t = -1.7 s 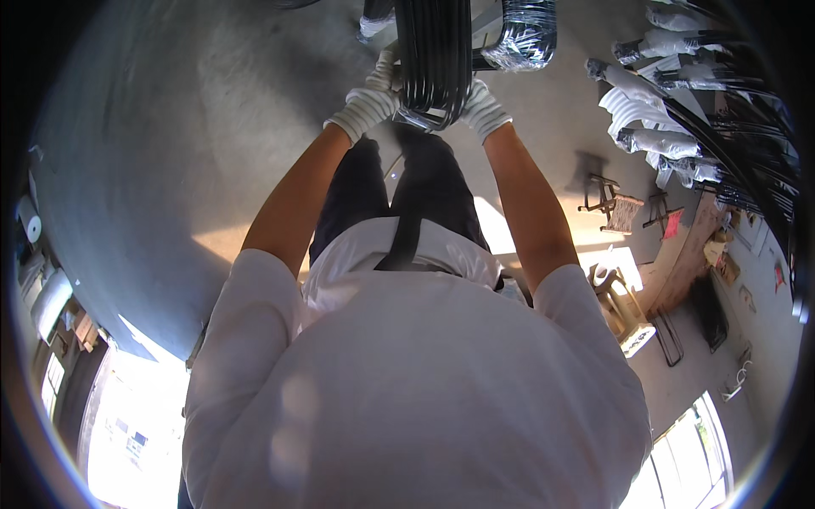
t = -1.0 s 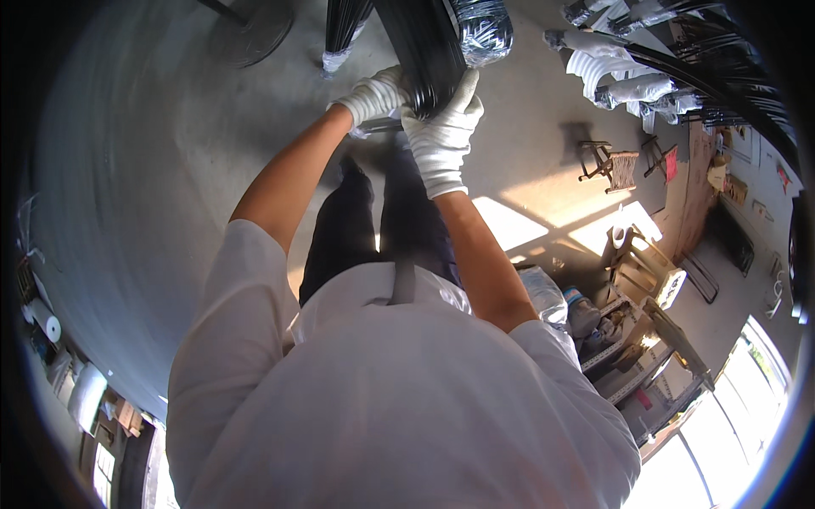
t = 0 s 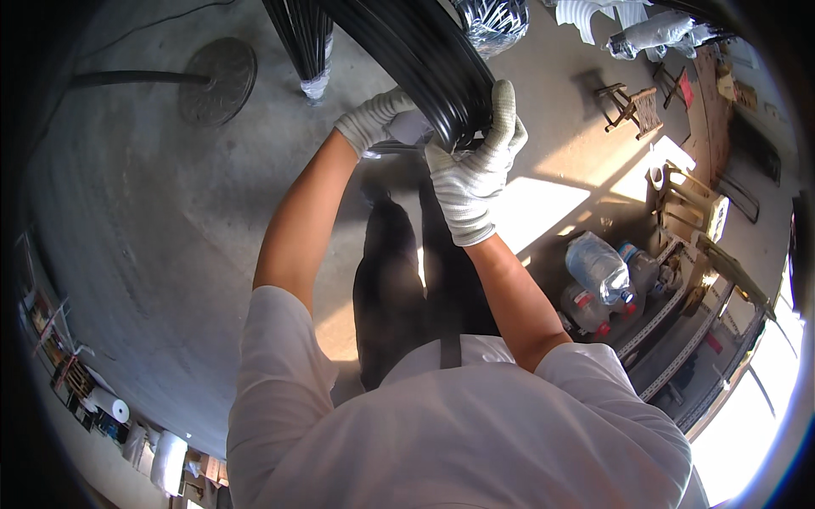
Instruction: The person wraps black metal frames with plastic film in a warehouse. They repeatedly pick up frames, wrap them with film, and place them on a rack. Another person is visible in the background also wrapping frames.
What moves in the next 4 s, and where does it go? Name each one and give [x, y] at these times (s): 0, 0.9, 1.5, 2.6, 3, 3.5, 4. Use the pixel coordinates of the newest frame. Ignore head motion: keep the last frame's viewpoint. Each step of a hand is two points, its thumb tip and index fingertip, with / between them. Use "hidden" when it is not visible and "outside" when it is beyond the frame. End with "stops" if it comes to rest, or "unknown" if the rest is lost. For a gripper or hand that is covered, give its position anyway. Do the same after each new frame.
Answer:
bundle of black U-shaped metal frames: [407, 48] [309, 110] [272, 154] [511, 158] [511, 158] [371, 89] [293, 75]
small roll of clear stretch film: [407, 127] [374, 264] [369, 265] hidden hidden hidden [351, 189]
left hand: [411, 97]/[431, 88] [358, 280]/[362, 230] [308, 210]/[358, 165] [286, 131]/[278, 129] [334, 118]/[319, 123] [337, 109]/[328, 101] [372, 196]/[360, 151]
right hand: [442, 133]/[510, 88] [427, 266]/[406, 175] [383, 268]/[387, 228] [330, 138]/[325, 160] [398, 133]/[382, 110] [375, 173]/[404, 117] [425, 196]/[437, 146]

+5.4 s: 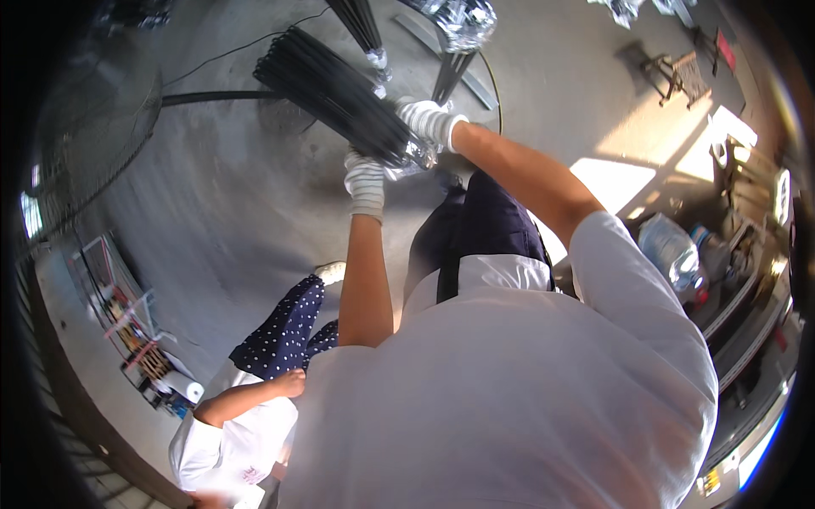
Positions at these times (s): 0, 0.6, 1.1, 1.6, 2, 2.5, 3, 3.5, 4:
bundle of black U-shaped metal frames: [337, 99] [349, 95] [335, 90] [333, 107] [342, 102] [351, 106] [319, 113] [293, 114] [311, 129]
small roll of clear stretch film: hidden [392, 163] [413, 131] [383, 114] [421, 80] [370, 116] [323, 155] [313, 121] [361, 72]
left hand: [369, 140]/[367, 131] [387, 141]/[375, 137] [379, 117]/[377, 122] [326, 117]/[341, 83] [343, 116]/[360, 95] [379, 134]/[375, 128] [326, 143]/[327, 145] [298, 110]/[321, 110] [296, 103]/[305, 98]
right hand: [380, 120]/[384, 115] [286, 96]/[285, 29] [309, 120]/[314, 54] [395, 147]/[385, 105] [411, 104]/[407, 92] [367, 127]/[373, 130] [266, 121]/[256, 70] [315, 138]/[312, 93] [342, 97]/[354, 82]

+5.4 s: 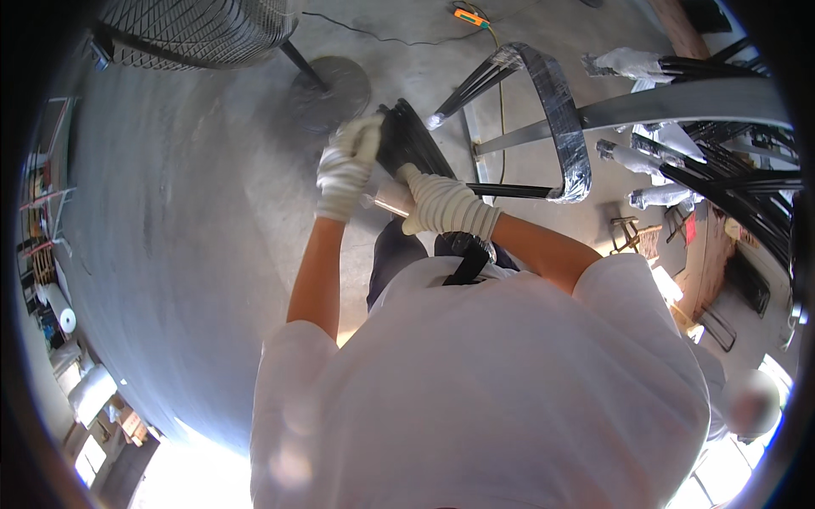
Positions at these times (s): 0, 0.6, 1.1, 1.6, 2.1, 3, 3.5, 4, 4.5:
bundle of black U-shaped metal frames: [429, 165] [443, 193] [406, 197] [406, 197] [423, 166] [418, 203] [399, 202] [399, 202] [415, 196]
small roll of clear stretch film: [395, 199] [453, 141] hidden hidden [356, 192] [355, 120] hidden hidden hidden
left hand: [388, 138]/[388, 124] [423, 134]/[428, 114] [348, 126]/[348, 120] [370, 153]/[383, 155] [350, 174]/[357, 173] [365, 117]/[364, 107] [324, 132]/[327, 132] [373, 176]/[368, 166] [379, 188]/[369, 183]
right hand: [413, 229]/[411, 183] [451, 172]/[445, 126] [392, 150]/[396, 136] [384, 135]/[387, 133] [348, 155]/[364, 117] [366, 153]/[372, 118] [387, 143]/[381, 144] [374, 129]/[372, 136] [415, 207]/[430, 204]

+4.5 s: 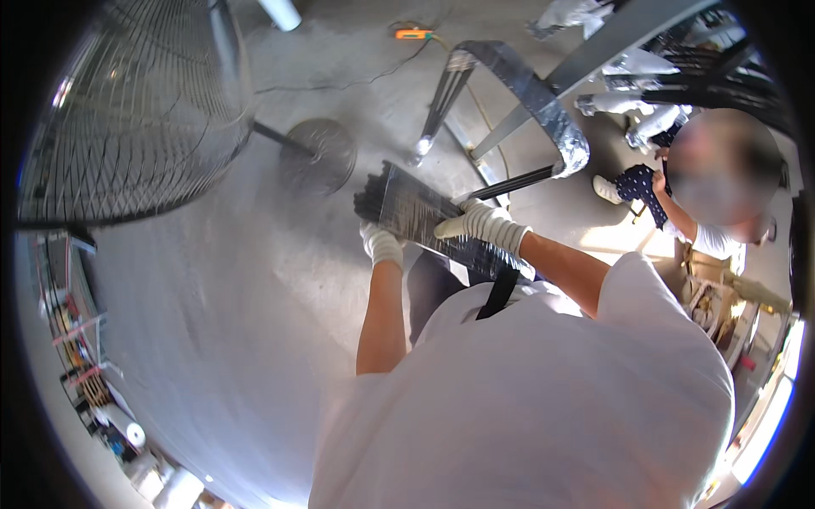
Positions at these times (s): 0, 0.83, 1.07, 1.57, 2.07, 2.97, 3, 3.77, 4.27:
bundle of black U-shaped metal frames: [436, 223] [566, 297] [625, 314] [673, 271] [670, 237] [677, 238] [672, 242] [676, 236] [667, 240]
small roll of clear stretch film: hidden [464, 305] [513, 314] [602, 269] [639, 248] hidden hidden hidden hidden
left hand: [400, 227]/[390, 225] [481, 241]/[482, 236] [535, 250]/[533, 244] [609, 235]/[608, 234] [641, 225]/[640, 226] [633, 230]/[626, 231] [633, 230]/[626, 231] [624, 223]/[624, 220] [621, 230]/[625, 222]
right hand: [438, 233]/[452, 225] [591, 312]/[589, 302] [654, 330]/[643, 314] [690, 281]/[684, 269] [687, 239]/[679, 233] [687, 216]/[682, 198] [683, 225]/[679, 205] [686, 216]/[684, 201] [675, 222]/[674, 202]

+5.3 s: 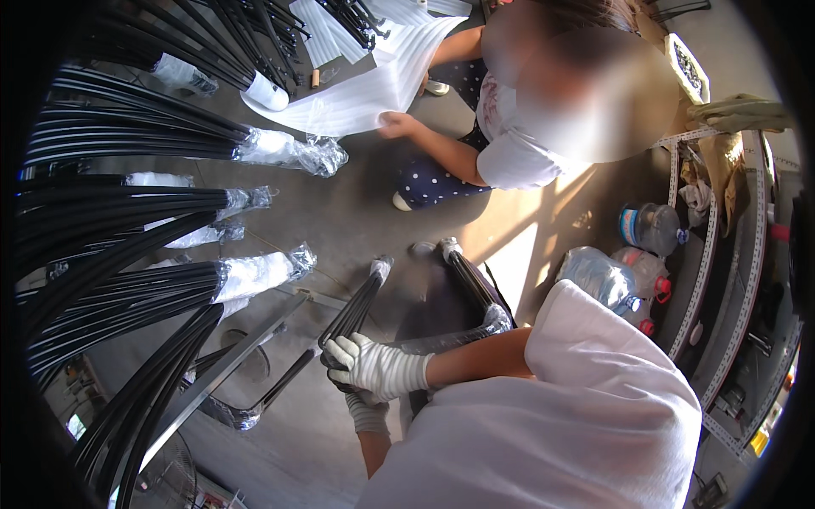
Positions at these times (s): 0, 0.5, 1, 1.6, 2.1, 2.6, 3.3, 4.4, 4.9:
bundle of black U-shaped metal frames: [420, 345] [419, 340] [420, 338] [418, 324] [405, 331] stops
right hand: [362, 388]/[333, 369] [359, 385]/[329, 365] [364, 386]/[332, 365] [351, 366]/[329, 358] [304, 321]/[289, 279] [294, 359]/[275, 296] [309, 228]/[289, 194] [333, 228]/[326, 218] [332, 230]/[325, 229]

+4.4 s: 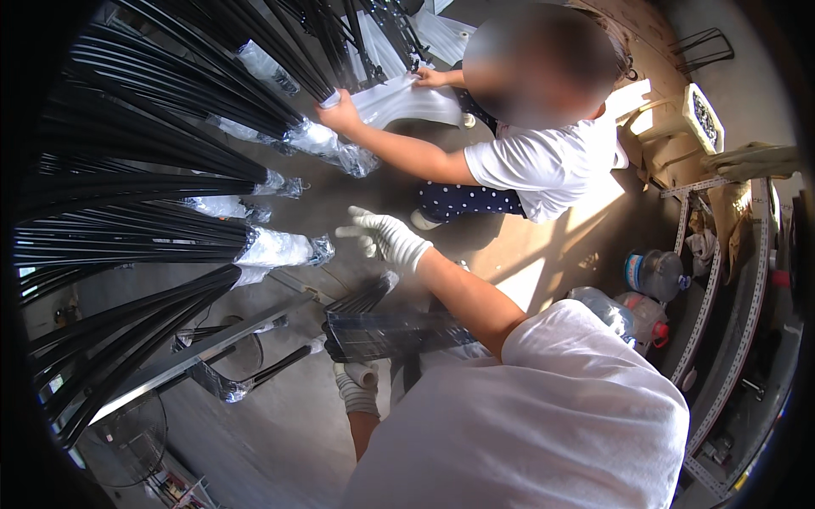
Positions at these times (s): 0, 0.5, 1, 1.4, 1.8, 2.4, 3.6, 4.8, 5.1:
bundle of black U-shaped metal frames: [405, 335] [405, 334] [404, 333] [420, 331] [414, 358] [414, 358] [414, 358] [424, 395] [428, 400]
small roll of clear stretch film: [363, 374] [362, 374] [369, 370] [375, 374] [351, 394] [346, 384] hidden hidden [388, 424]
left hand: [333, 353]/[347, 347] [332, 353]/[347, 349] [340, 355]/[354, 345] [339, 371]/[353, 366] [322, 383]/[333, 375] [359, 332]/[355, 321] [390, 363]/[397, 355] [370, 419]/[387, 410] [371, 416]/[382, 404]
right hand: [360, 217]/[353, 210] [358, 219]/[352, 219] [337, 324]/[328, 296] [402, 364]/[353, 343] [351, 404]/[352, 381] [345, 400]/[353, 384] [370, 349]/[376, 359] [367, 405]/[373, 401] [368, 405]/[373, 401]

